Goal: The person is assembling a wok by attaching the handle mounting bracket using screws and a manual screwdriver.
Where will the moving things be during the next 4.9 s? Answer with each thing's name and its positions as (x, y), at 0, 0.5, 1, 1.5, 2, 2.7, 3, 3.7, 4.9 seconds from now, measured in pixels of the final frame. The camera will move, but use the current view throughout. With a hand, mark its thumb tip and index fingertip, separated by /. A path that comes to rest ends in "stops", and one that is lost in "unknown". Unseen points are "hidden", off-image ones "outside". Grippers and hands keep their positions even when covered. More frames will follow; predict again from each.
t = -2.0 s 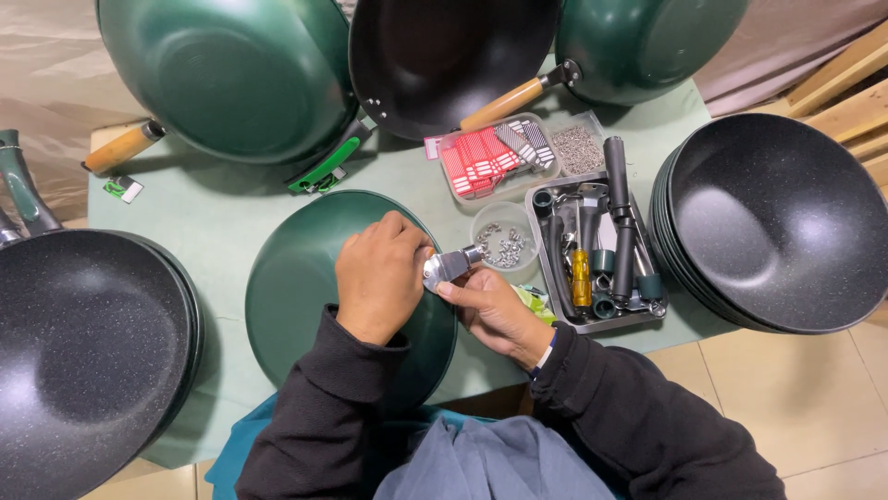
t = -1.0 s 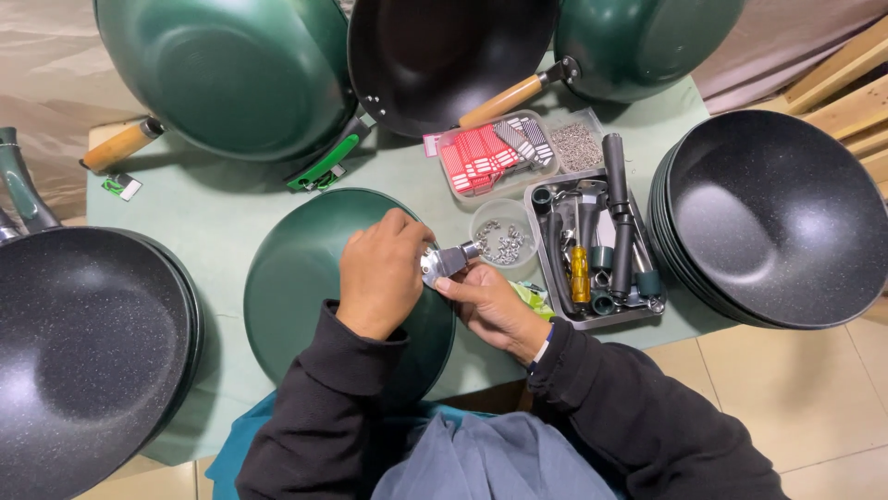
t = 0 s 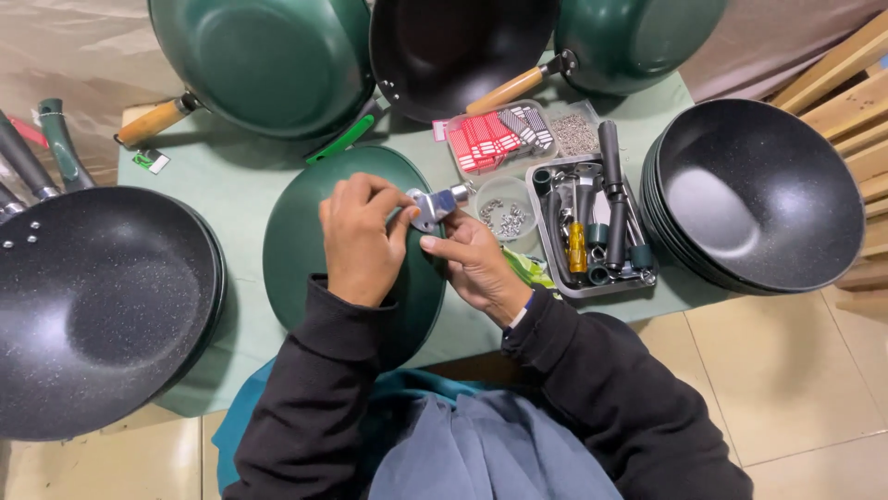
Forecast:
green wok with speckled black interior: (355, 257) (331, 241) (349, 229) (353, 225) (350, 231) (350, 226) (351, 224) (353, 224) (353, 216)
chrome handle mounting bracket: (436, 206) (299, 213) (234, 281) (253, 298) (250, 307) (248, 300) (251, 296) (251, 300) (250, 289)
left hand: (419, 211)/(409, 213) (290, 230)/(288, 229) (263, 284)/(269, 284) (274, 297)/(275, 293) (270, 299)/(273, 288) (247, 285)/(263, 295) (251, 283)/(265, 289) (265, 288)/(279, 278) (263, 282)/(269, 274)
right hand: (422, 242)/(424, 206) (311, 269)/(303, 216) (279, 305)/(256, 267) (296, 317)/(279, 290) (503, 198)/(497, 198) (503, 217)/(503, 216) (500, 210)/(500, 210) (505, 208)/(500, 207) (380, 224)/(378, 219)

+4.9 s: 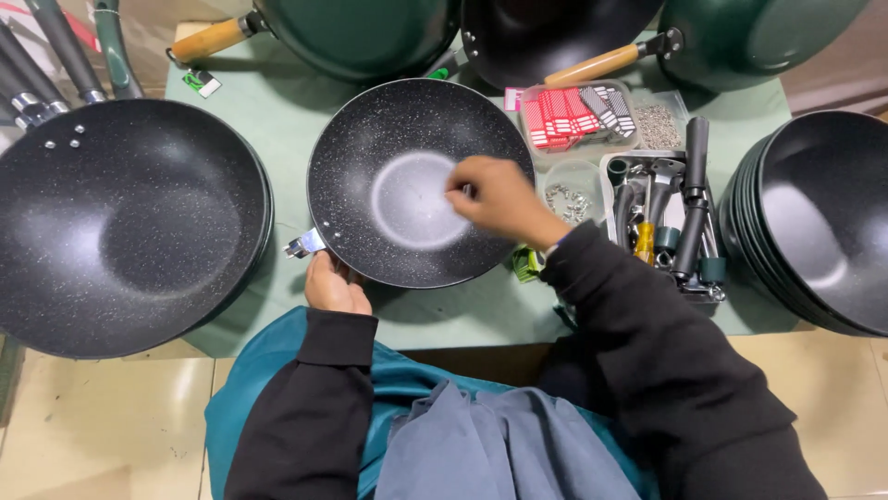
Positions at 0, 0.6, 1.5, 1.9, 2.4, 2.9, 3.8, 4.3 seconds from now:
green wok with speckled black interior: (420, 183) (424, 176) (425, 179) (426, 178) (427, 178) (427, 180) (425, 178) (438, 179)
left hand: (321, 238)/(324, 230) (315, 258)/(322, 254) (335, 253)/(330, 248) (334, 254)/(330, 248) (330, 254)/(331, 250) (332, 256)/(330, 254) (334, 257)/(320, 246) (343, 253)/(329, 243)
right hand: (455, 197)/(453, 192) (337, 266)/(335, 262) (342, 241)/(341, 237) (345, 242)/(343, 237) (351, 243)/(347, 238) (350, 243)/(341, 239) (349, 277)/(339, 241) (359, 271)/(350, 237)

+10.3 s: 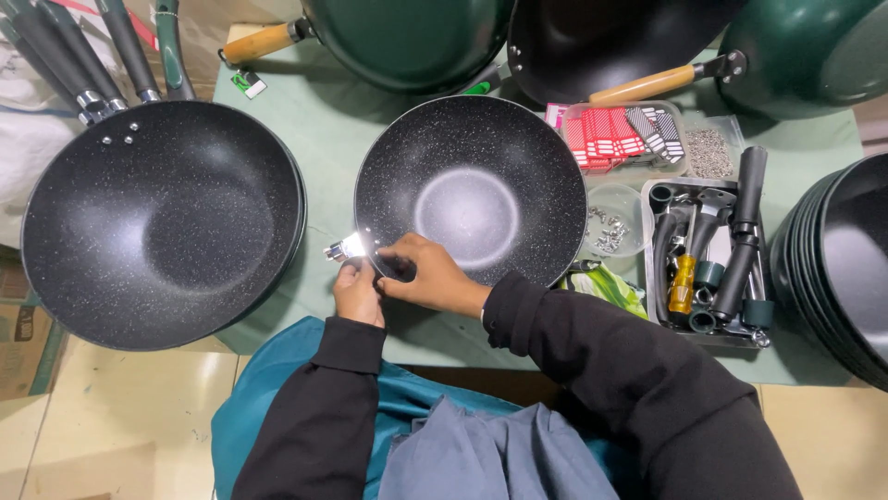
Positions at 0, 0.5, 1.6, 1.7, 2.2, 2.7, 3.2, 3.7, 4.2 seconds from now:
green wok with speckled black interior: (469, 203) (470, 202) (473, 203) (470, 204) (447, 220) (409, 188) (478, 193) (469, 209) (466, 212)
chrome handle mounting bracket: (348, 246) (349, 246) (353, 243) (351, 243) (330, 222) (477, 121) (593, 159) (588, 191) (584, 195)
left hand: (365, 260)/(363, 256) (371, 258)/(364, 252) (370, 249)/(368, 246) (369, 255)/(368, 252) (359, 247)/(356, 246) (478, 169)/(474, 163) (581, 186)/(573, 184) (582, 209)/(573, 206) (570, 208)/(568, 205)
right hand: (383, 284)/(380, 253) (385, 284)/(380, 251) (406, 286)/(390, 256) (405, 285)/(389, 258) (397, 286)/(373, 246) (474, 232)/(464, 193) (554, 235)/(559, 194) (552, 238)/(556, 219) (546, 241)/(552, 227)

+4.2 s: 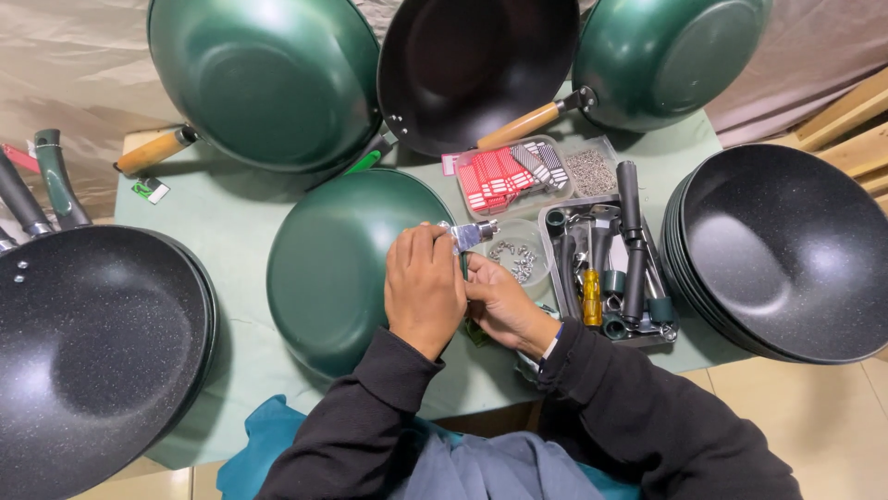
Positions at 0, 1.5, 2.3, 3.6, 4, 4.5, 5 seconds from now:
right hand: (445, 282)/(451, 267) (448, 280)/(452, 267) (449, 286)/(454, 267) (451, 292)/(448, 255) (451, 290)/(449, 257) (464, 275)/(458, 262) (458, 274)/(451, 246)

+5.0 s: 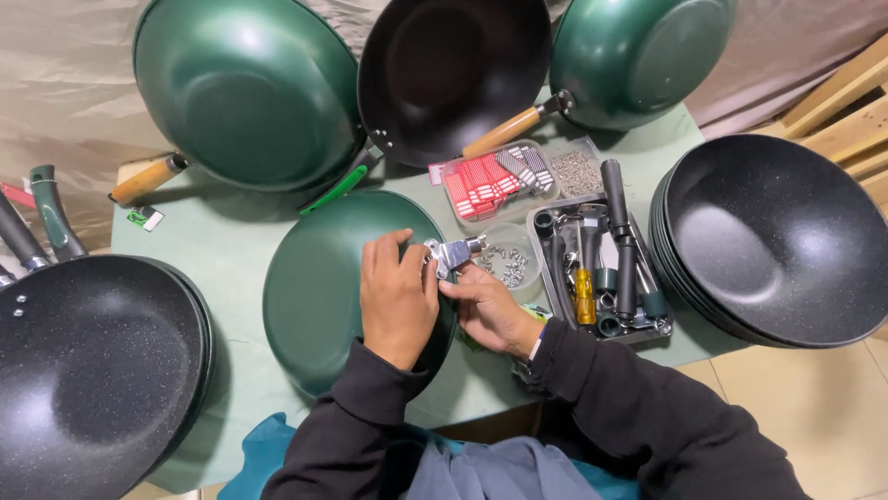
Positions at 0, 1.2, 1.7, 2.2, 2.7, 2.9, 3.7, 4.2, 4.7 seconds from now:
green wok with speckled black interior: (359, 296) (357, 301) (356, 301) (355, 301) (356, 301) (356, 301) (357, 302) (352, 300) (323, 294)
chrome handle mounting bracket: (454, 253) (450, 255) (451, 257) (449, 257) (451, 257) (452, 257) (452, 255) (449, 254) (418, 253)
left hand: (432, 260)/(424, 257) (433, 261)/(422, 257) (431, 261)/(424, 260) (428, 260)/(425, 260) (431, 261)/(425, 257) (429, 262)/(428, 260) (439, 272)/(435, 275) (428, 269)/(435, 264) (314, 251)/(317, 213)
right hand: (441, 285)/(434, 258) (439, 291)/(434, 265) (437, 290)/(430, 264) (438, 292)/(433, 265) (438, 293)/(431, 267) (437, 291)/(430, 265) (439, 291)/(434, 263) (435, 288)/(430, 257) (414, 287)/(408, 244)

